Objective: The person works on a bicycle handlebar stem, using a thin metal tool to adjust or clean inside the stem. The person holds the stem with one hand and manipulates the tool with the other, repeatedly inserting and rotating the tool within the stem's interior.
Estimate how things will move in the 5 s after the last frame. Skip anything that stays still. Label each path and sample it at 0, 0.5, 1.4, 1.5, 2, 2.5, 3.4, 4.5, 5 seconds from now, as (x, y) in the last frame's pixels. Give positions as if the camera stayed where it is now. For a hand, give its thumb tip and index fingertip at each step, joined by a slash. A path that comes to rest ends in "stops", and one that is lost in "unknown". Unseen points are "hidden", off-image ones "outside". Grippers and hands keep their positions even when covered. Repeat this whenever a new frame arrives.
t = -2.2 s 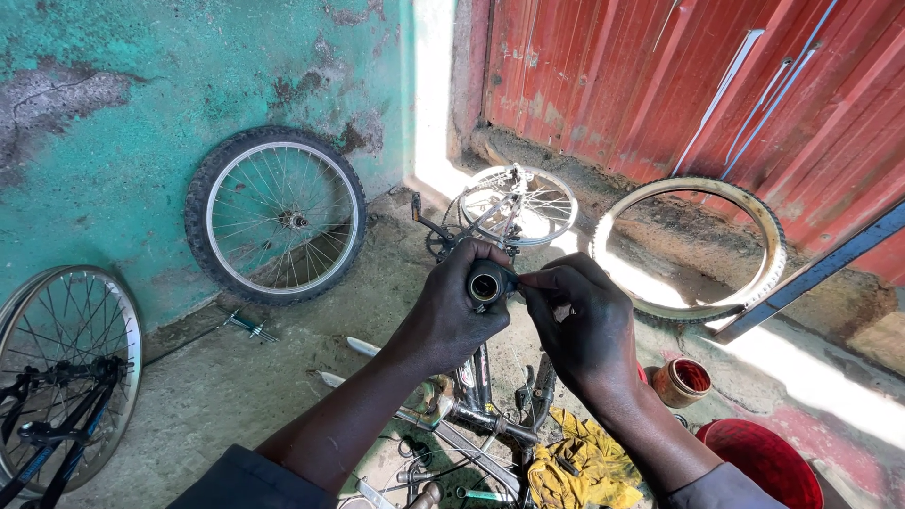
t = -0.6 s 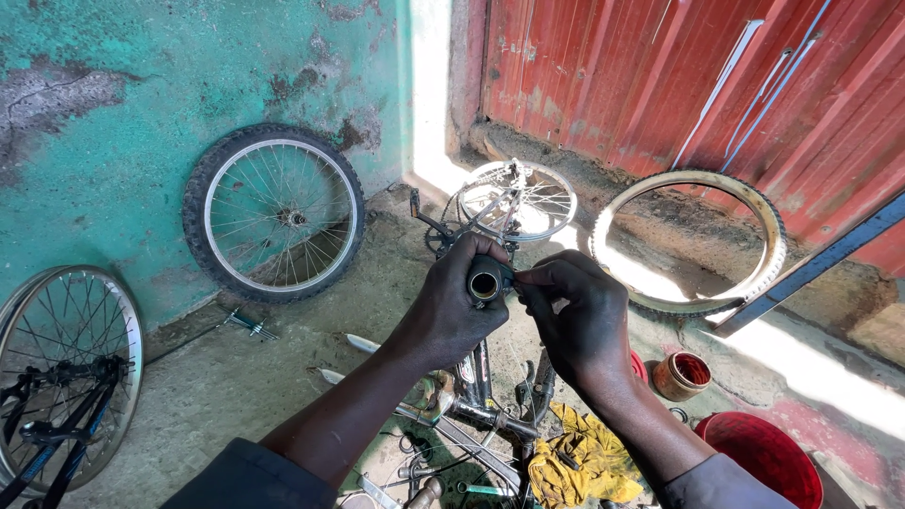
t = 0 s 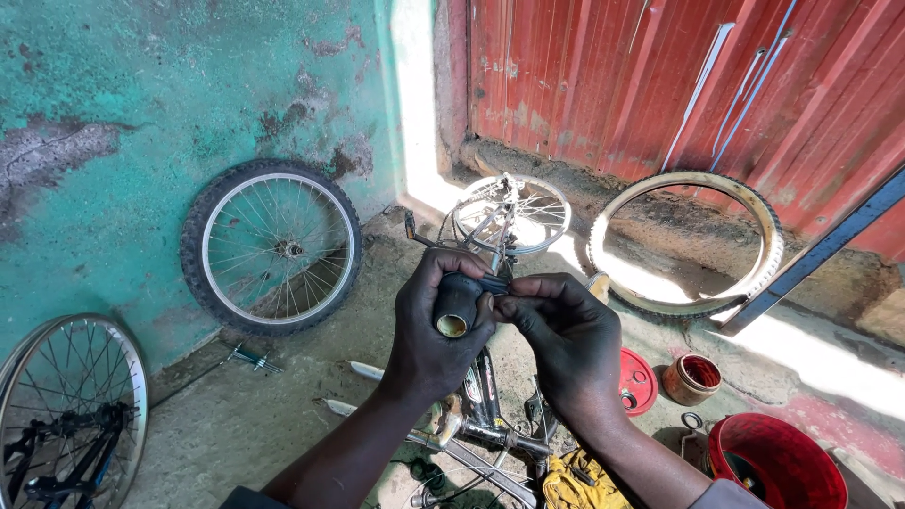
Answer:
black cylindrical handlebar stem part: (460, 304) (466, 306) (482, 309) (481, 313) (476, 321) (475, 322) (478, 305) (487, 294) (493, 305)
left hand: (484, 299)/(477, 277) (491, 303)/(484, 277) (487, 311)/(502, 283) (489, 318)/(504, 292) (476, 309)/(505, 294) (478, 313)/(502, 301) (493, 297)/(499, 286) (485, 285)/(480, 267) (482, 287)/(494, 273)
right hand: (505, 308)/(514, 290) (508, 299)/(510, 302) (520, 297)/(515, 300) (520, 301)/(515, 304) (518, 307)/(514, 312) (515, 309)/(508, 324) (514, 306)/(516, 295) (489, 320)/(504, 297) (511, 318)/(512, 293)

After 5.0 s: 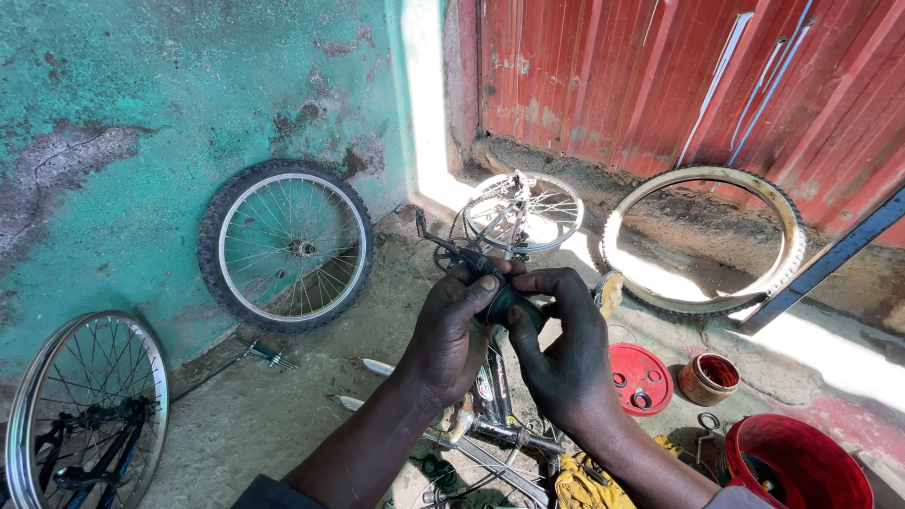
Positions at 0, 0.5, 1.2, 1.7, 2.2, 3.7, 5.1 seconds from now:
black cylindrical handlebar stem part: (502, 300) (509, 299) (513, 301) (508, 298) (512, 297) (513, 333) (503, 310)
left hand: (491, 281)/(503, 268) (505, 281)/(505, 272) (505, 277)/(509, 275) (494, 268)/(517, 278) (491, 269)/(513, 276) (516, 297)/(540, 307) (489, 272)/(529, 284)
right hand: (520, 312)/(520, 287) (514, 290)/(519, 290) (514, 287)/(524, 279) (521, 285)/(528, 293) (522, 287)/(529, 296) (545, 274)/(515, 267) (542, 282)/(527, 274)

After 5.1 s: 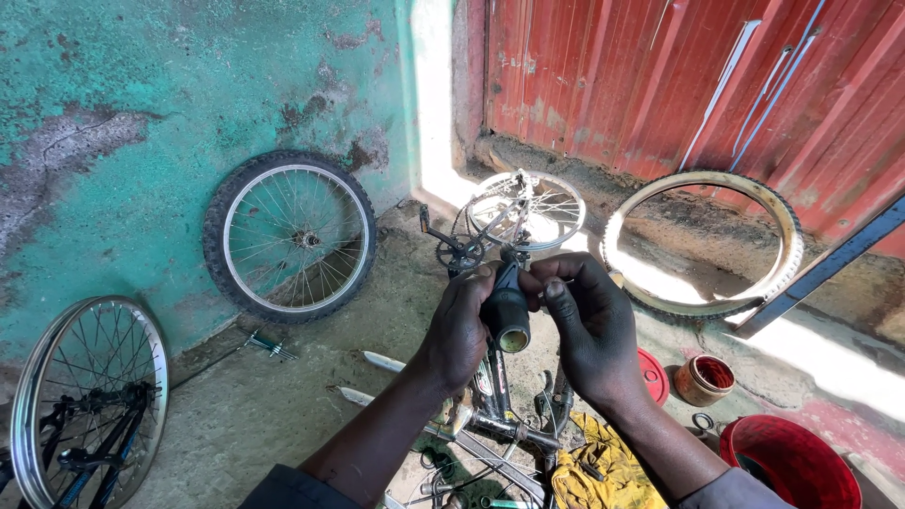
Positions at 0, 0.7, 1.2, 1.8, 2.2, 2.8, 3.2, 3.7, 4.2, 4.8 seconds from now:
black cylindrical handlebar stem part: (508, 307) (505, 314) (500, 315) (499, 318) (497, 319) (514, 164) (518, 163) (494, 260) (467, 313) (470, 317)
thin metal screwdriver: hidden hidden hidden hidden hidden (572, 297) (572, 297) (570, 290) (568, 283) (510, 303)
left hand: (495, 268)/(534, 282) (503, 275)/(518, 269) (491, 274)/(528, 294) (488, 259)/(518, 259) (484, 261)/(527, 299) (536, 133)/(536, 155) (547, 119)/(539, 153) (489, 209)/(533, 235) (479, 264)/(497, 287) (476, 259)/(500, 288)
right hand: (548, 280)/(532, 272) (538, 288)/(534, 278) (532, 290)/(529, 284) (529, 291)/(528, 289) (528, 293)/(526, 293) (538, 134)/(541, 137) (575, 203)/(569, 207) (570, 399)/(569, 398) (580, 281)/(590, 288) (545, 320)/(524, 314)

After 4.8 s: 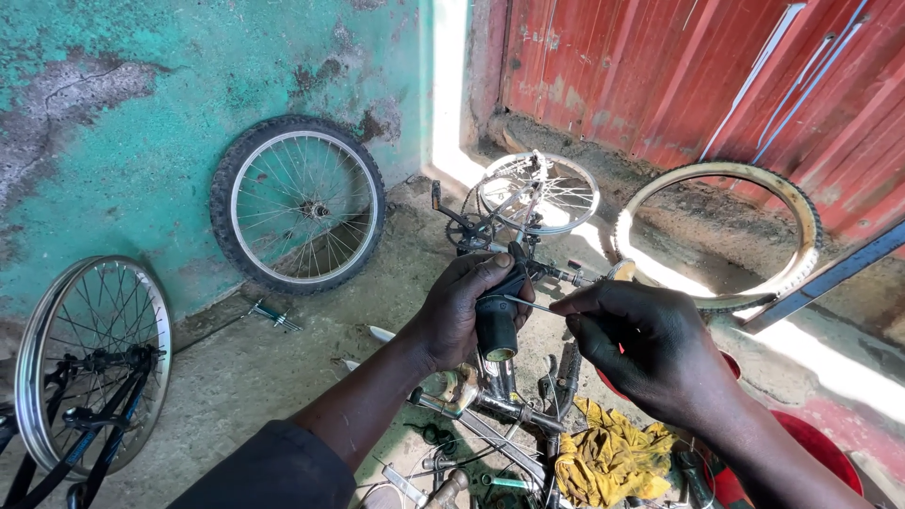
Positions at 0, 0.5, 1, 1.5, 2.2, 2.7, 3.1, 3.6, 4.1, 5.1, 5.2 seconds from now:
black cylindrical handlebar stem part: (496, 317) (502, 312) (504, 313) (509, 312) (508, 312) (511, 311) (532, 309) (533, 308) (521, 302) (533, 306) (531, 304)
thin metal screwdriver: (546, 308) (556, 300) (549, 313) (549, 313) (549, 315) (553, 312) (558, 324) (556, 318) (554, 310) stops
left hand: (507, 257)/(529, 288) (509, 255)/(531, 277) (526, 263)/(551, 291) (502, 241)/(557, 292) (505, 244)/(555, 294) (501, 241)/(551, 290) (536, 265)/(535, 315) (536, 248)/(534, 316) (515, 240)/(545, 285) (534, 255)/(534, 305) (530, 250)/(522, 305)

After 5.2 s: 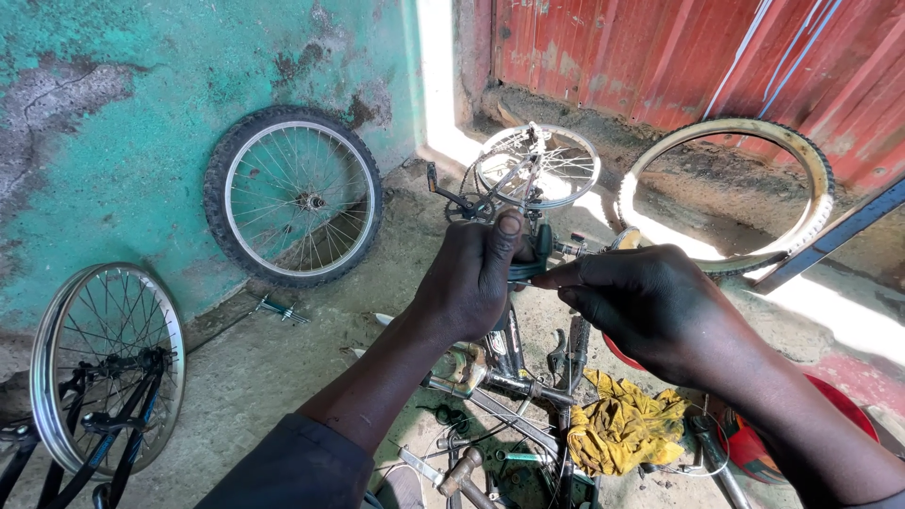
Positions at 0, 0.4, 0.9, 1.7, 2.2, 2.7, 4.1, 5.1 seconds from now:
black cylindrical handlebar stem part: (519, 276) (506, 262) (507, 269) (530, 269) (542, 280) (536, 275) stops
thin metal screwdriver: (534, 283) (528, 265) (535, 264) (606, 237) (570, 245) (565, 248) (558, 290) (563, 276)
left hand: (512, 220)/(510, 277) (470, 190)/(535, 244) (499, 207)/(538, 248) (544, 249)/(561, 231) (549, 249)/(561, 260) (533, 249)/(570, 250) (538, 293)/(568, 267) (536, 261)/(551, 256)
right hand: (564, 297)/(544, 285) (557, 290)/(531, 266) (564, 290)/(542, 271) (604, 253)/(596, 247) (562, 267)/(558, 257) (578, 255)/(566, 245) (582, 293)/(579, 299) (598, 289)/(586, 301)

